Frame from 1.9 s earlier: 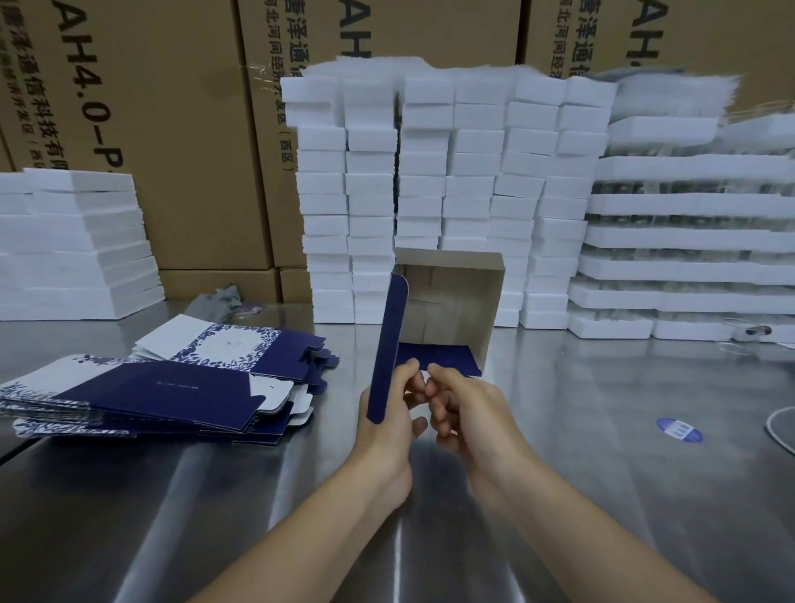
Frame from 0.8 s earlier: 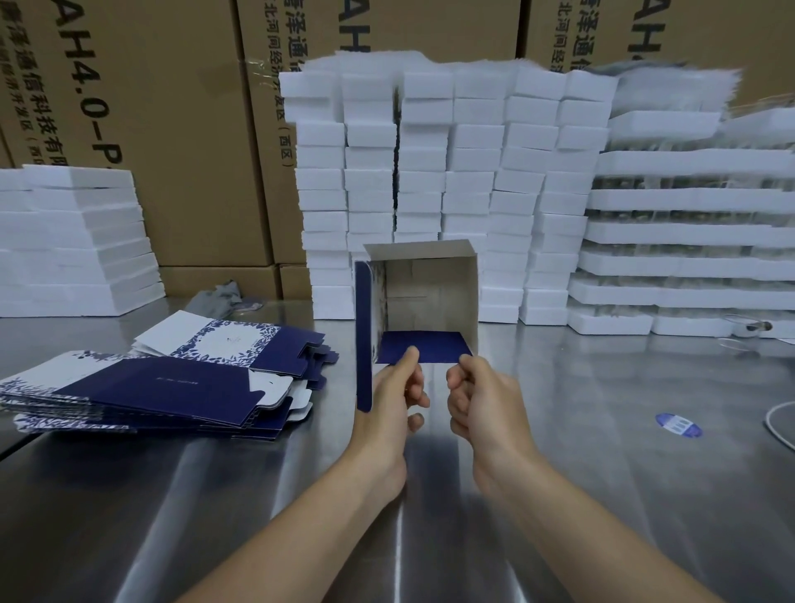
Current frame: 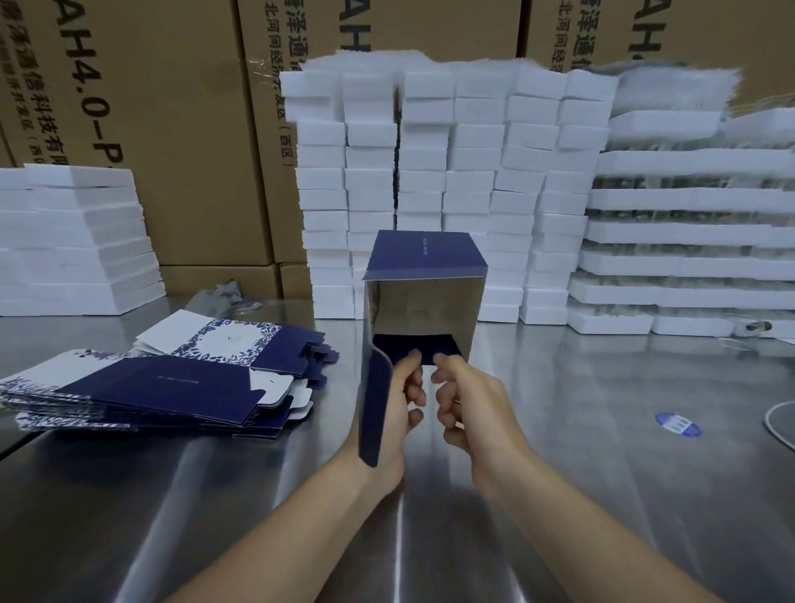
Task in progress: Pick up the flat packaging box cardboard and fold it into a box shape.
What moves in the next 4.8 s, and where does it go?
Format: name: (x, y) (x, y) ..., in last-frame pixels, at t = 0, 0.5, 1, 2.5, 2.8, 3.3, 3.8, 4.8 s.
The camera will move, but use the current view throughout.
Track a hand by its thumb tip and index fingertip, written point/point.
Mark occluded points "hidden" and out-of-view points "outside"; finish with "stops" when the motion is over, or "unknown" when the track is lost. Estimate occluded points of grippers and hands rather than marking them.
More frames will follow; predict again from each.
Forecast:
navy and white floral packaging box: (425, 298) (431, 332) (435, 335) (478, 316) (467, 307) (441, 306) (449, 305) (428, 297)
left hand: (421, 356)/(419, 384) (401, 377)/(387, 383) (388, 340)/(402, 383) (426, 371)/(432, 390) (422, 366)/(426, 388) (438, 367)/(438, 394) (428, 369)/(421, 396) (435, 351)/(428, 387)
right hand: (434, 366)/(428, 386) (493, 302)/(483, 289) (470, 328)/(465, 307) (450, 350)/(444, 386) (469, 365)/(462, 384) (453, 359)/(455, 392) (470, 364)/(472, 390) (425, 347)/(425, 390)

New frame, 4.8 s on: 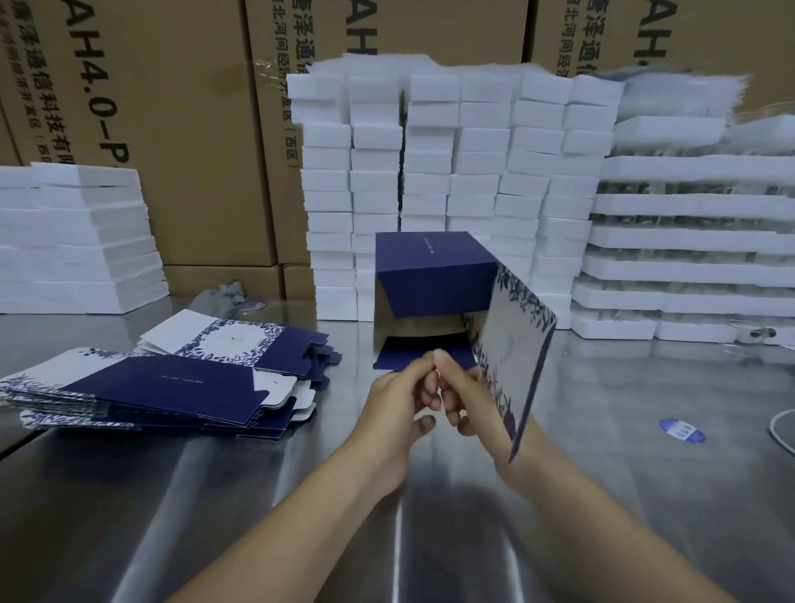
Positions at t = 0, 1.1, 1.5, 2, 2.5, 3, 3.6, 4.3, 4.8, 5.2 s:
navy and white floral packaging box: (434, 300) (442, 388) (438, 391) (440, 388) (436, 383) (436, 380) (437, 372) (437, 369) stops
left hand: (439, 353)/(432, 389) (409, 323)/(410, 351) (407, 340)/(416, 336) (446, 368)/(447, 355) (428, 361)/(428, 352) (420, 352)/(417, 345) (409, 343)/(411, 347) (423, 373)/(423, 339) (427, 369)/(428, 372) (430, 366)/(429, 361)
right hand: (429, 350)/(429, 393) (474, 332)/(465, 353) (466, 344)/(462, 346) (452, 367)/(452, 355) (459, 361)/(460, 352) (467, 354)/(468, 349) (480, 344)/(479, 351) (455, 380)/(464, 336) (459, 367)/(450, 372) (459, 368)/(451, 362)

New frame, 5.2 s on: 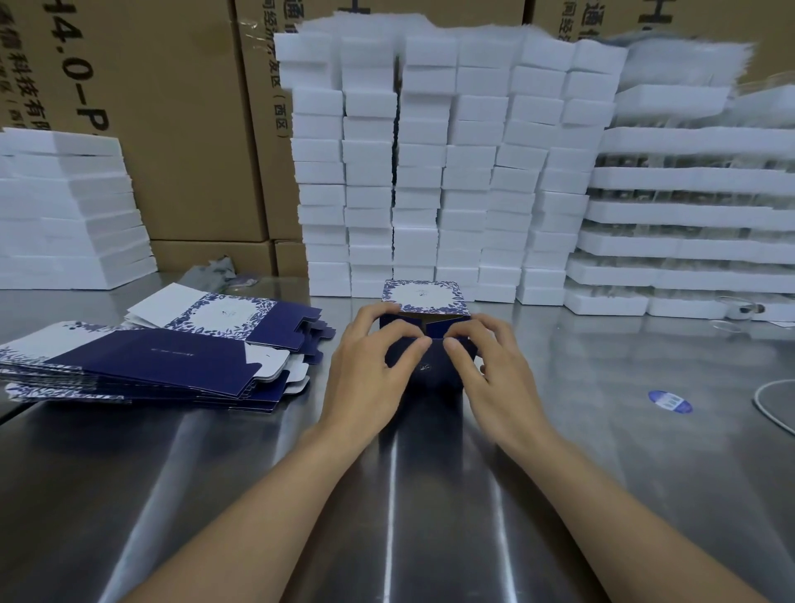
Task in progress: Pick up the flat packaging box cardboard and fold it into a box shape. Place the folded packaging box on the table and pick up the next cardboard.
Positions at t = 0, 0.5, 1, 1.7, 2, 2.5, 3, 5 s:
navy and white floral packaging box: (426, 338) (424, 339) (408, 342) (434, 348) (447, 328) (427, 347) (434, 347) (561, 287)
left hand: (424, 338)/(423, 333) (405, 343)/(400, 298) (388, 322)/(376, 287) (406, 322)/(423, 283) (438, 335)/(429, 289) (409, 328)/(423, 308) (411, 325)/(416, 309) unknown
right hand: (453, 340)/(445, 335) (447, 350)/(458, 309) (472, 359)/(450, 314) (399, 399)/(400, 304) (421, 356)/(461, 272) (440, 345)/(449, 313) (458, 335)/(455, 309) unknown

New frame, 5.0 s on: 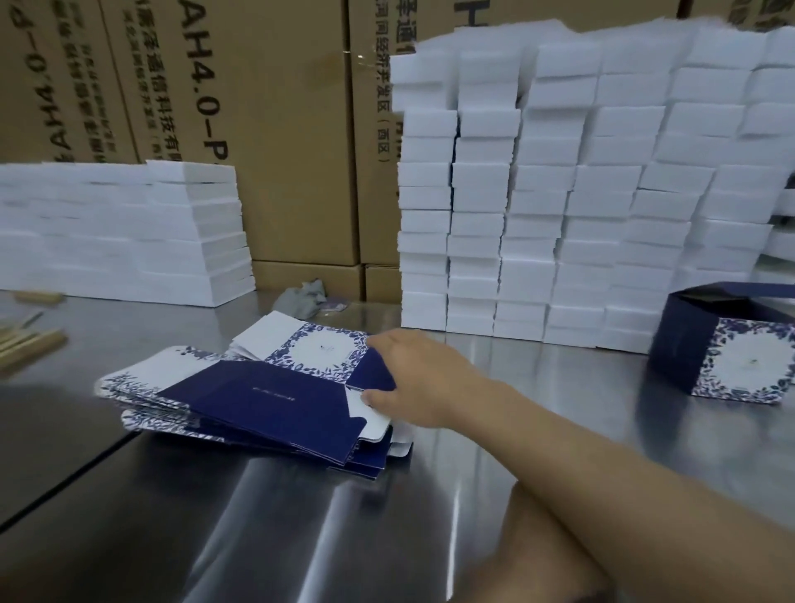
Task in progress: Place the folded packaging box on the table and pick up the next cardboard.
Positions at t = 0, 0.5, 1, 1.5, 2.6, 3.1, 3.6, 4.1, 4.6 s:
navy and white floral box cardboard: (323, 352) (377, 353) (447, 354) (537, 356) (546, 403) (527, 394) (550, 392) (561, 362) (571, 389)

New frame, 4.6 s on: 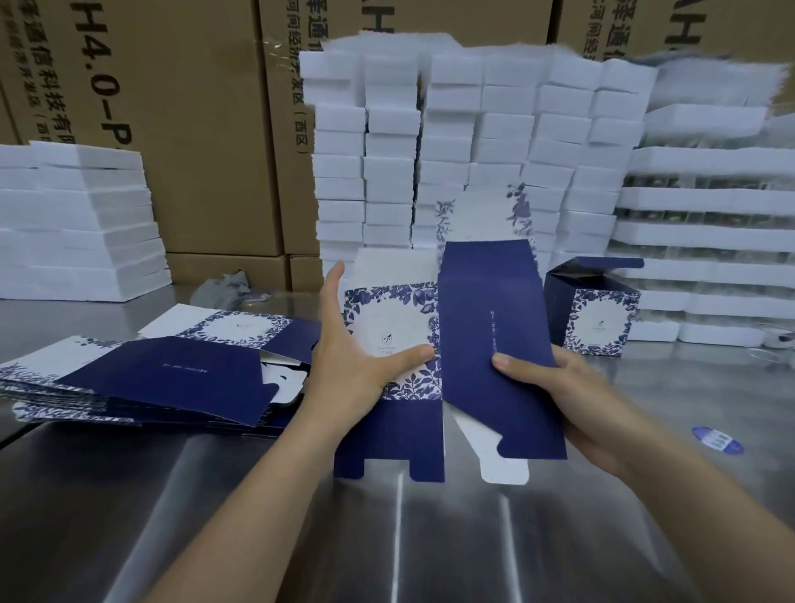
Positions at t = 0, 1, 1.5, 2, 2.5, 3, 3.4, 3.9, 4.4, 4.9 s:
navy and white floral box cardboard: (442, 342) (455, 333) (460, 329) (455, 338) (449, 329) (452, 352) (450, 339) (456, 342) (457, 355) (484, 370)
right hand: (493, 359)/(483, 352) (524, 313)/(504, 329) (543, 307)/(513, 340) (539, 315)/(505, 339) (528, 321)/(497, 343) (520, 343)/(521, 334) (493, 358)/(481, 331) (530, 336)/(546, 288) (514, 349)/(502, 341) (518, 349)/(527, 340)

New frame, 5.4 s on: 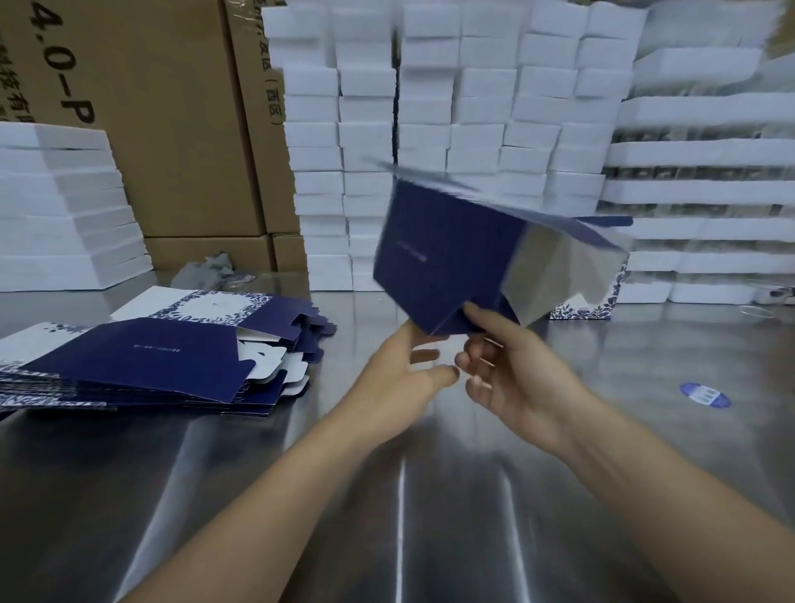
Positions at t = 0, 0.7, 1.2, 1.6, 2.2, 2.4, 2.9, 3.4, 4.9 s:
navy and white floral box cardboard: (484, 255) (452, 272) (465, 271) (449, 272) (457, 279) (452, 282) (462, 271) (451, 270) (494, 280)
left hand: (454, 370)/(452, 322) (429, 326)/(442, 387) (435, 327)/(457, 388) (428, 331)/(465, 370) (424, 330)/(467, 356) (427, 332)/(468, 354) (418, 331)/(463, 353) (416, 332)/(443, 359) (448, 352)/(443, 389)
right hand: (460, 309)/(471, 337) (430, 338)/(432, 372) (434, 343)/(446, 376) (456, 346)/(459, 373) (468, 343)/(475, 366) (476, 344)/(480, 366) (482, 345)/(485, 364) (489, 345)/(482, 356) (457, 354)/(476, 376)

